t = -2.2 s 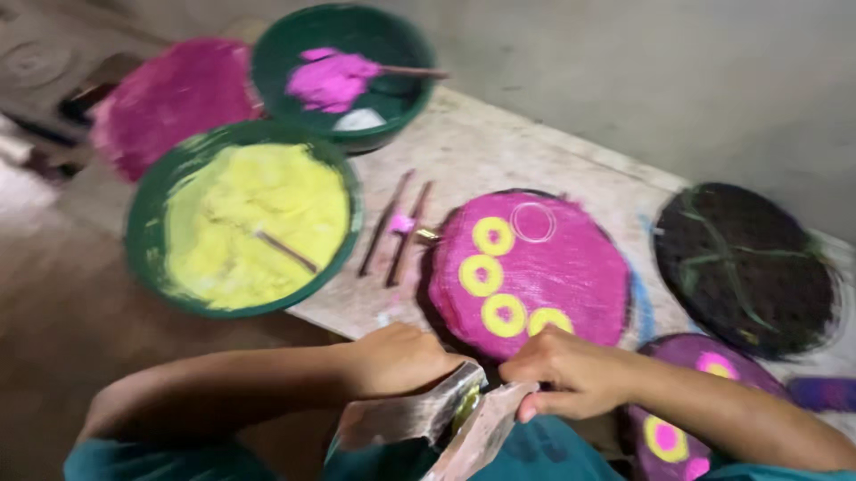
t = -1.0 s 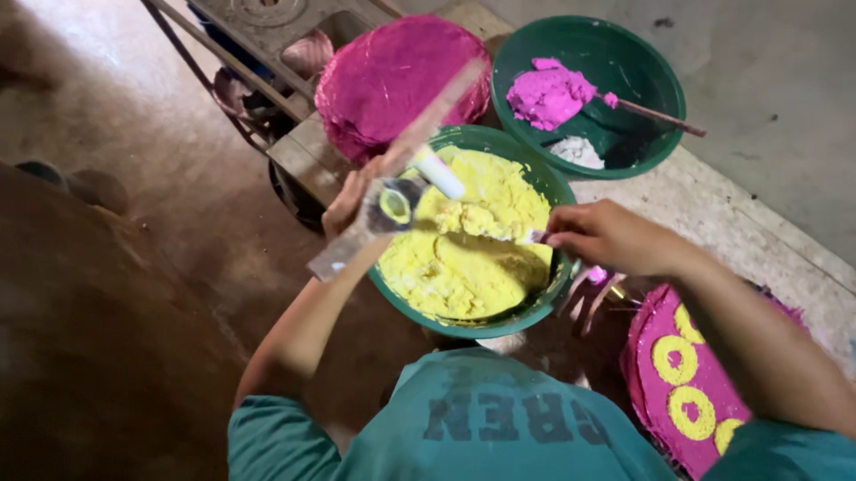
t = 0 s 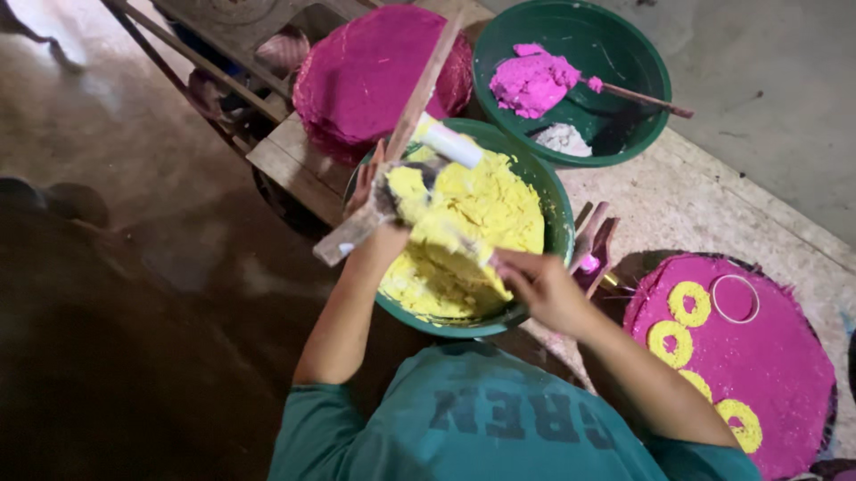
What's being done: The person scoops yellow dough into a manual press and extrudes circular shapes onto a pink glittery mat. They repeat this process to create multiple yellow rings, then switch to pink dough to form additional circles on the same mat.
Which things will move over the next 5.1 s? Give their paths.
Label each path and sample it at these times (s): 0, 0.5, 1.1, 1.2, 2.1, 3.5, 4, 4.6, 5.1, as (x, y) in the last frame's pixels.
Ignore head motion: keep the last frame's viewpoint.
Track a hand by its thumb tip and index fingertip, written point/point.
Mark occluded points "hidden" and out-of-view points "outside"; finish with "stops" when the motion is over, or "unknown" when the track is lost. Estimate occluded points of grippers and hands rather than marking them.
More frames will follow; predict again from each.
wooden-handled brass press for yellow dough: (401, 174) (431, 206) (440, 219) (438, 218) (414, 167) outside outside (780, 420) (773, 394)
wooden-handled dough knife: (479, 254) (500, 231) (469, 234) (458, 240) (485, 238) stops
round tray with pink glittery mat: (730, 363) (730, 363) (730, 363) (730, 363) (730, 363) (703, 376) (728, 401) (745, 402) (745, 402)
thin white ring: (736, 298) (736, 298) (736, 298) (736, 298) (736, 298) (736, 298) (736, 298) (681, 351) (752, 348)
left hand: (431, 190)/(408, 145) (444, 237)/(410, 172) (441, 240)/(435, 194) (448, 247)/(448, 193) (418, 218)/(420, 202) (716, 284)/(717, 279) (642, 382)/(629, 330) (715, 347)/(714, 314) (754, 292)/(791, 281)
right hand: (496, 271)/(486, 250) (534, 244)/(525, 231) (511, 253)/(495, 239) (490, 253)/(483, 240) (507, 240)/(514, 190) outside outside outside/(761, 452) (828, 460)/(774, 473)

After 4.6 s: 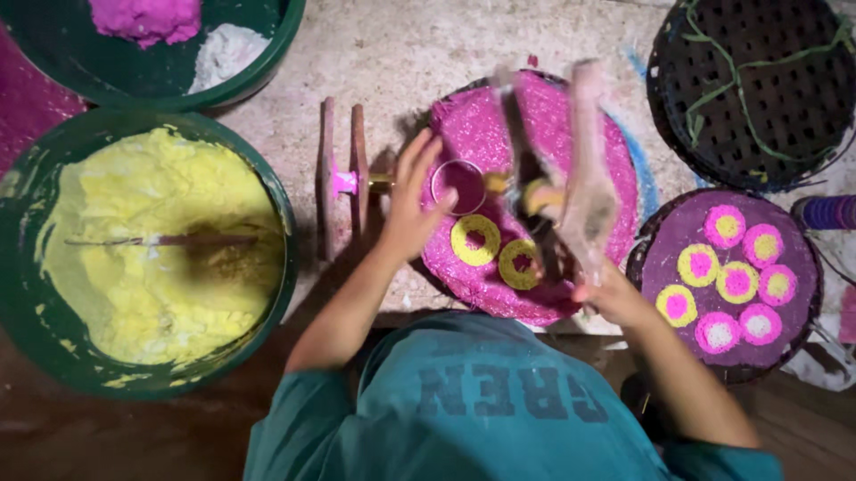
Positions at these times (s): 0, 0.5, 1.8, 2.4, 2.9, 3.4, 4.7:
wooden-handled brass press for yellow dough: (551, 200) (523, 191) (474, 164) (667, 186) (735, 247) (615, 225) (557, 188)
thin white ring: (457, 187) (443, 189) hidden (462, 189) (541, 196) (561, 210) hidden
left hand: (451, 185)/(442, 143) (415, 123)/(437, 86) (375, 82)/(399, 83) (455, 222)/(473, 145) (520, 225)/(563, 154) (543, 122)/(617, 114) (486, 109)/(502, 118)
right hand: (575, 291)/(556, 233) (608, 201)/(585, 232) (521, 188)/(525, 225) (733, 243)/(640, 229) (785, 318)/(703, 307) (675, 264)/(617, 265) (600, 203)/(599, 242)

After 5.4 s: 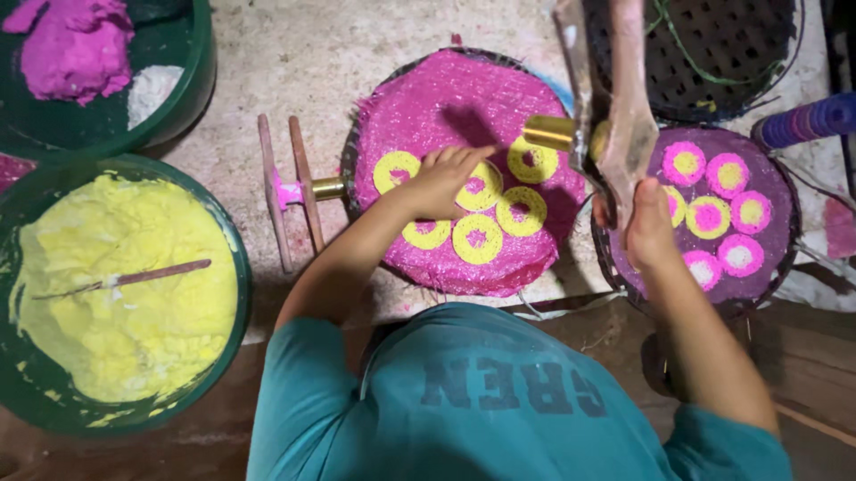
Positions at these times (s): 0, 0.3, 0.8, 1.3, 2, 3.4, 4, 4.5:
wooden-handled brass press for yellow dough: (605, 139) (635, 150) (584, 134) (434, 129) (424, 124) (615, 165) (622, 172) (620, 174)
thin white ring: (477, 184) (455, 151) (443, 144) (431, 164) (431, 164) (439, 148) (439, 146) (444, 141)
left hand: (465, 217)/(495, 144) (455, 191)/(460, 105) (462, 148)/(437, 74) (309, 75)/(347, 88) (309, 61)/(343, 84) (414, 144)/(411, 141) (413, 157)/(418, 131) (452, 167)/(465, 151)
right hand: (655, 183)/(600, 187) (682, 198)/(618, 192) (631, 175)/(582, 185) (479, 128)/(501, 164) (463, 131)/(478, 149) (647, 207)/(597, 217) (651, 217)/(604, 213) (649, 218)/(596, 225)

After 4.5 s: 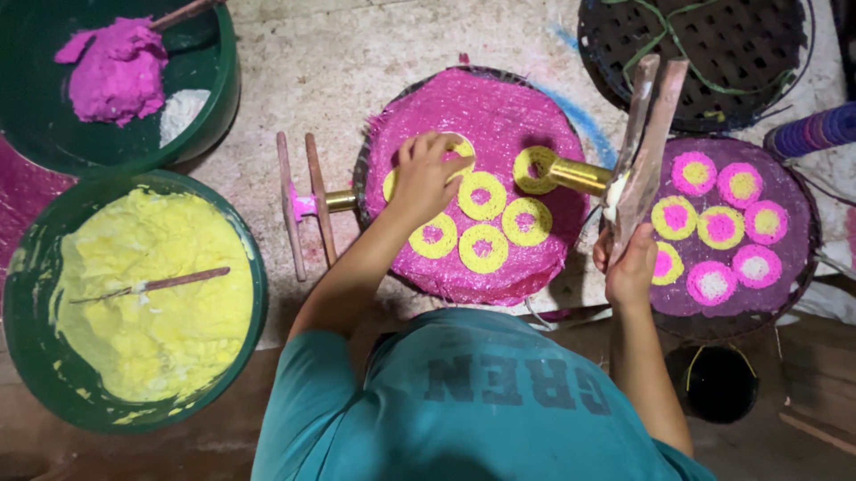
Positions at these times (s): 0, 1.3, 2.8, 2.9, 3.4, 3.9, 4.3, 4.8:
wooden-handled brass press for yellow dough: (625, 184) (623, 194) (678, 205) (647, 214) (437, 422) (154, 412) outside outside
wooden-handled dough knife: (150, 286) (150, 286) (150, 286) (150, 286) (150, 286) (150, 286) (134, 275) (117, 273)
thin white ring: (451, 156) (451, 159) (510, 124) (476, 100) stops
left hand: (459, 181)/(471, 165) (451, 166)/(460, 167) (519, 175)/(537, 76) (563, 213)/(590, 144) (434, 414)/(455, 386) (121, 471)/(127, 439) outside outside
right hand: (654, 228)/(604, 235) (653, 236)/(607, 244) (680, 257)/(649, 251) (648, 268)/(641, 270) (498, 428)/(499, 363) (118, 413)/(92, 391) (69, 321)/(50, 301) (56, 320)/(39, 311)

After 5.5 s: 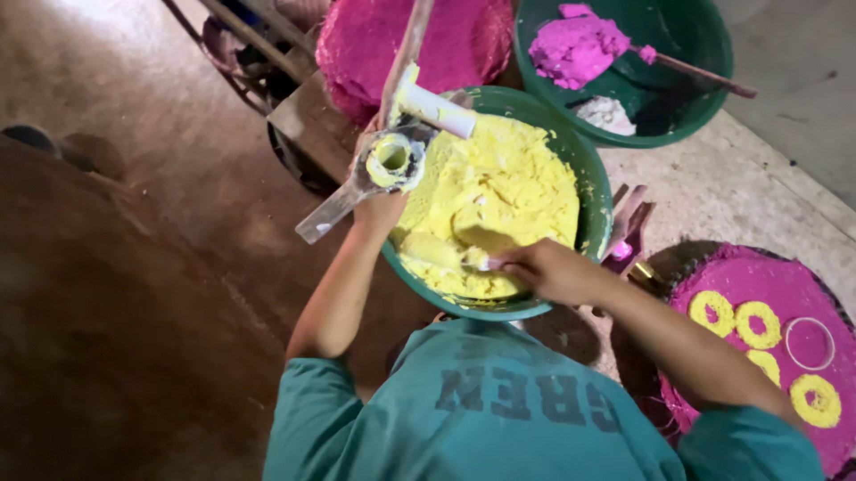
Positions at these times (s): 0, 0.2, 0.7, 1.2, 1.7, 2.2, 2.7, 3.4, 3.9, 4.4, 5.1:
wooden-handled brass press for yellow dough: (399, 139) (449, 174) (481, 201) (431, 134) (431, 132) (450, 135) (466, 154) (487, 208) (466, 176) (480, 144) (508, 173)
wooden-handled dough knife: (475, 262) (531, 223) (514, 223) (522, 221) (510, 200) (506, 214) (528, 210) (521, 223) (514, 191) (517, 218) (537, 205)
left hand: (414, 155)/(391, 120) (452, 187)/(444, 133) (479, 226)/(475, 190) (444, 175)/(438, 150) (443, 176)/(439, 159) (473, 161)/(461, 116) (473, 147)/(466, 112) (479, 228)/(495, 177) (473, 172)/(444, 127) (474, 165)/(455, 103) (508, 232)/(520, 209)
right hand: (506, 273)/(492, 264) (572, 240)/(557, 238) (576, 252)/(570, 242) (562, 250)/(551, 267) (545, 241)/(549, 228) (537, 249)/(532, 219) (568, 242)/(555, 216) (570, 257)/(565, 243) (556, 254)/(543, 201) (539, 246)/(539, 219) (594, 229)/(627, 181)

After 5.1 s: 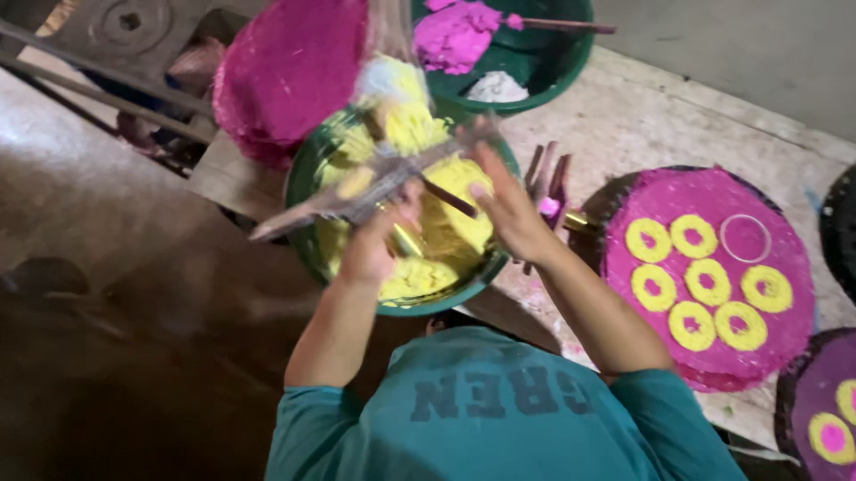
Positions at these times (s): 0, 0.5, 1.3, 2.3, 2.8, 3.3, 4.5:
wooden-handled brass press for yellow dough: (381, 160) (646, 311) (813, 333) outside (798, 273) (788, 232) (780, 246)
round tray with pink glittery mat: (706, 278) (706, 278) (700, 263) (701, 280) (748, 284) stops
left hand: (402, 215)/(407, 190) (625, 344)/(619, 300) (675, 173)/(664, 147) (657, 243)/(683, 191) (751, 166)/(778, 175) (725, 141)/(749, 133) (721, 162)/(745, 172)
right hand: (468, 185)/(472, 130) (781, 361)/(814, 365) (812, 428)/(794, 369) (854, 376)/(828, 329) (854, 348)/(760, 328) (840, 250)/(782, 292) (836, 275)/(794, 297)

